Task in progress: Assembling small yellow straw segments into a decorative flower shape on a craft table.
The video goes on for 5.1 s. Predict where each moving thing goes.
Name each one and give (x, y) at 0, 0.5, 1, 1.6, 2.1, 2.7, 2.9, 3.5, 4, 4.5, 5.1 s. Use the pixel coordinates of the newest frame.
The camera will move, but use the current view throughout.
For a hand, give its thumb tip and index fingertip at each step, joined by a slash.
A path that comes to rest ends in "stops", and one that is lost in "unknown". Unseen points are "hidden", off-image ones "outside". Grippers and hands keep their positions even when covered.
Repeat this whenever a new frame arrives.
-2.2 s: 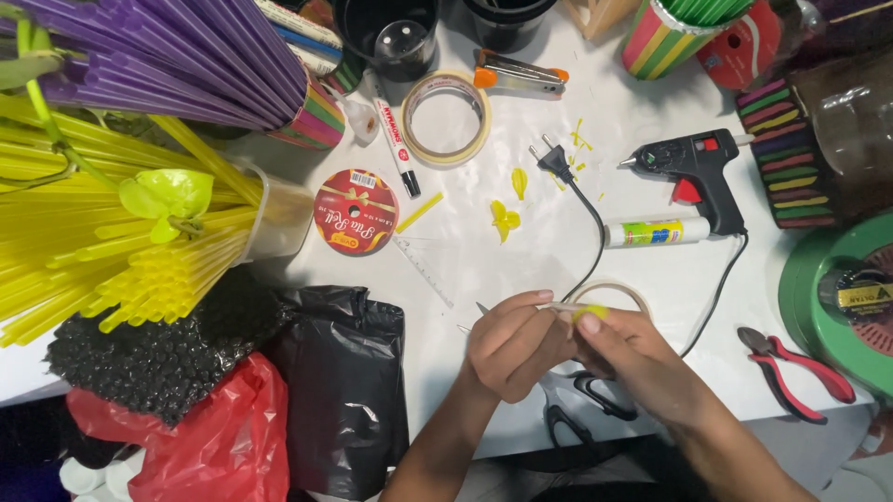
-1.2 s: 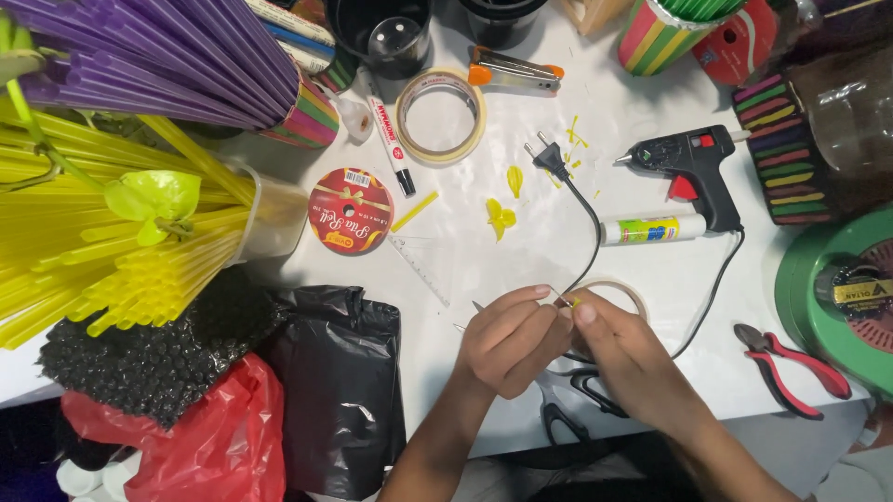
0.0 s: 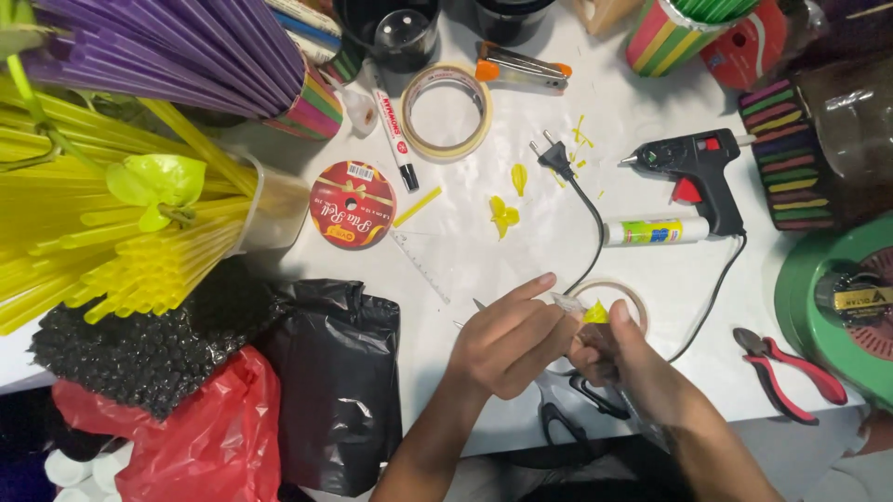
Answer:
small yellow straw petal: (596, 314) (586, 304) (573, 293) (564, 275) (599, 294) (604, 245) (598, 248) (607, 275) (615, 274) (629, 280) (617, 282)
yellow straw flower: (502, 215) (502, 215) (502, 215) (502, 215) (502, 215) (502, 215) (502, 215) (550, 237) (558, 253) (575, 278) (578, 289)
clear straight plastic ruler: (624, 390) (623, 395) (683, 302) (642, 200) stops
left hand: (568, 332)/(568, 324) (576, 319)/(576, 324) (552, 307)/(550, 306) (545, 284)/(546, 281) (566, 286)/(569, 301) (477, 236)/(481, 217) (488, 230)/(490, 213) (538, 251)/(535, 247) (561, 279)/(546, 263) (565, 293)/(556, 286) (570, 299)/(574, 290)
right hand: (618, 300)/(588, 358) (600, 295)/(592, 354) (716, 265)/(648, 307) (561, 311)/(563, 292) (588, 287)/(592, 285) (588, 239)/(592, 242) (571, 247)/(575, 248) (590, 274)/(594, 272) (600, 276)/(602, 272) (606, 277)/(609, 272) (593, 286)/(592, 272)

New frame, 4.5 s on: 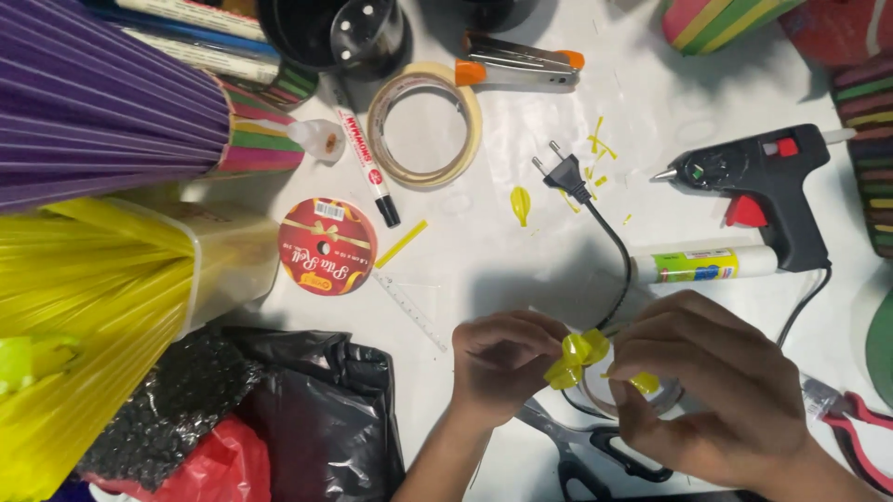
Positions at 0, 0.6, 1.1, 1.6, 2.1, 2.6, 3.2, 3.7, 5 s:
yellow straw flower: (576, 357) (577, 380) (581, 401) (571, 404) (571, 400) (569, 398) (568, 395) (576, 386) (565, 367)
left hand: (569, 358)/(556, 354) (572, 378)/(575, 372) (573, 406)/(576, 425) (552, 405)/(557, 402) (559, 405)/(561, 386) (556, 398)/(558, 383) (564, 400)/(557, 379) (566, 380)/(567, 373) (564, 379)/(550, 369)
right hand: (613, 374)/(616, 365) (595, 385)/(594, 365) (617, 409)/(619, 402) (638, 388)/(626, 416) (603, 403)/(614, 395) (595, 395)/(612, 394) (593, 391)/(603, 389) (605, 387)/(614, 384) (618, 418)/(565, 361)

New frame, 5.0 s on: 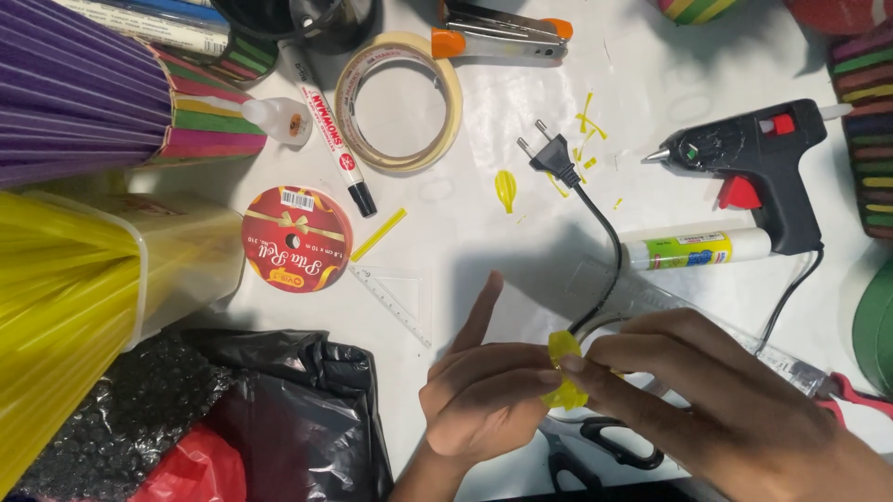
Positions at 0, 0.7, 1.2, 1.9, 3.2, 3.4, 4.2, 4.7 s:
yellow straw flower: (565, 371) (574, 378) (571, 375) (568, 370) (549, 358) (544, 355) (568, 361) (562, 362)
left hand: (563, 383)/(548, 372) (548, 384)/(536, 379) (553, 382)/(546, 384) (545, 371)/(534, 377) (552, 381)/(522, 378) (548, 381)/(517, 382) (551, 365)/(514, 363) (549, 363)/(517, 353)
right hand: (624, 425)/(565, 365) (623, 416)/(613, 373) (609, 389)/(604, 366) (602, 401)/(589, 379) (581, 409)/(572, 377) (565, 420)/(566, 377) (615, 386)/(608, 366) (600, 383)/(578, 366)

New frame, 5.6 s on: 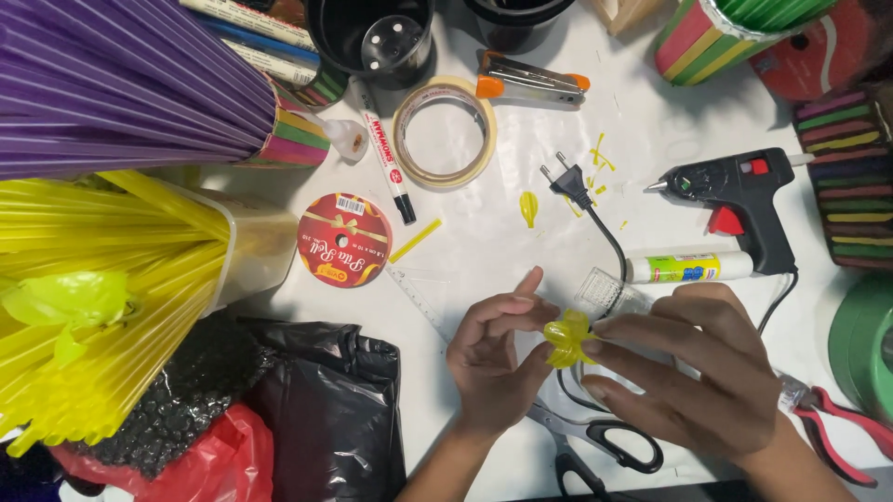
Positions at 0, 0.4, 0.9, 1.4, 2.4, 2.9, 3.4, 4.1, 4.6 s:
yellow straw flower: (569, 339) (567, 337) (559, 330) (563, 326) (565, 329) (571, 329) (582, 349) (555, 315) (549, 317)
clear straight plastic ruler: (628, 303) (628, 303) (628, 303) (628, 303) (628, 303) (628, 303) (628, 303) (628, 303) (633, 339)
left hand: (558, 340)/(530, 309) (554, 339)/(529, 310) (551, 332)/(515, 304) (552, 333)/(524, 304) (557, 328)/(526, 288) (558, 329)/(529, 281) (551, 327)/(563, 275) (557, 327)/(543, 312) (550, 327)/(539, 317)
right hand: (589, 377)/(594, 346) (572, 372)/(587, 333) (561, 380)/(580, 328) (562, 382)/(582, 329) (602, 335)/(580, 323) (623, 359)/(592, 313) (589, 347)/(591, 337) (574, 317)/(565, 315) (642, 338)/(655, 296)

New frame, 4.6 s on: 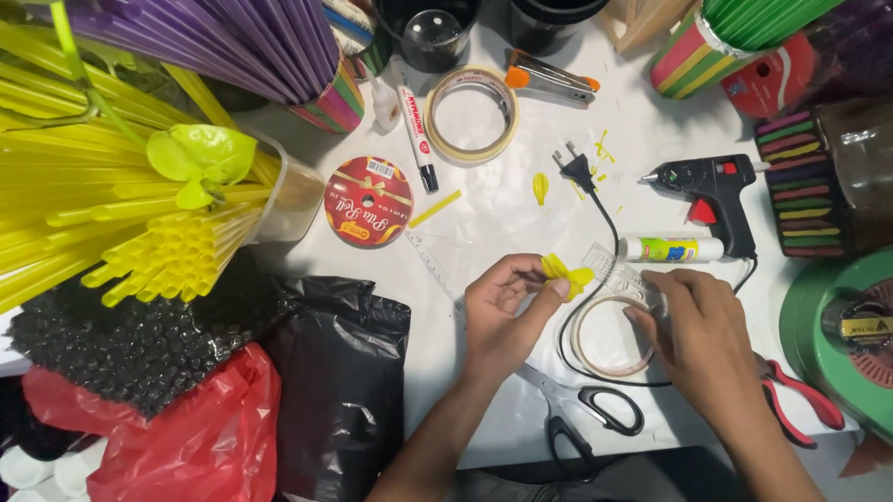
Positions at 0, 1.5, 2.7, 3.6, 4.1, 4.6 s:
yellow straw flower: (565, 276) (587, 285) (589, 284) (584, 284) (589, 287) (585, 292)
clear straight plastic ruler: (642, 289) (632, 305) (630, 295) (652, 291) (645, 280) (653, 288)
left hand: (565, 285)/(556, 276) (581, 292)/(573, 292) (580, 293)/(572, 289) (584, 295)/(574, 286) (582, 300)/(577, 288) (589, 298)/(583, 296)
right hand: (634, 312)/(648, 274) (602, 296)/(604, 272) (591, 289)/(615, 259) (604, 285)/(604, 271) (607, 280)/(605, 297) (604, 286)/(602, 281)

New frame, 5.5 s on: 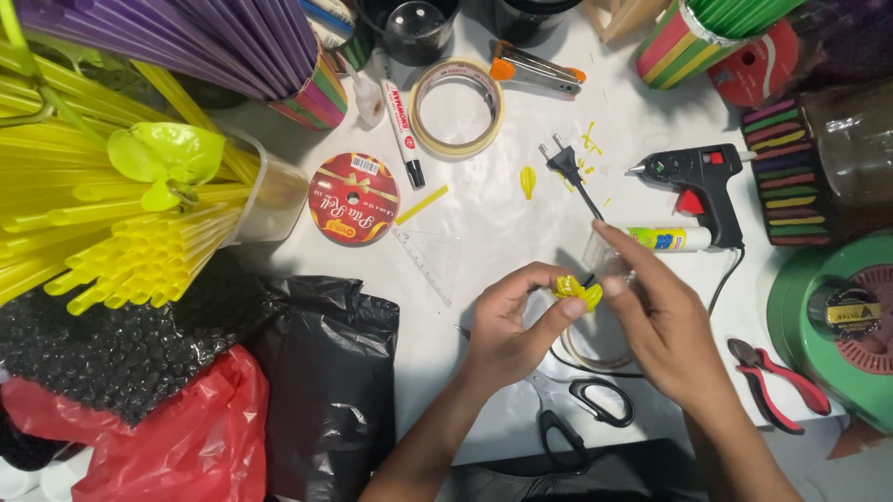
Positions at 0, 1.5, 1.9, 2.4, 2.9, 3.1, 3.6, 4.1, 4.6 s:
yellow straw flower: (578, 291) (578, 293) (576, 288) (579, 277) (578, 276) (575, 273) (567, 259) (575, 241) (577, 242)
clear straight plastic ruler: (614, 272) (631, 376) (660, 299) (650, 279) stops
left hand: (578, 301)/(572, 288) (575, 295)/(572, 283) (572, 298)/(563, 288) (579, 290)/(571, 283) (573, 293)/(570, 281) (574, 292)/(571, 278) (538, 273)/(554, 258) (549, 281)/(566, 249) (557, 268)/(551, 250)
right hand: (608, 281)/(600, 231) (615, 285)/(557, 270) (622, 278)/(626, 223) (599, 295)/(601, 283) (590, 291)/(597, 280) (588, 289)/(594, 278) (585, 289)/(593, 264) (570, 268)/(582, 242) (576, 251)/(580, 232)

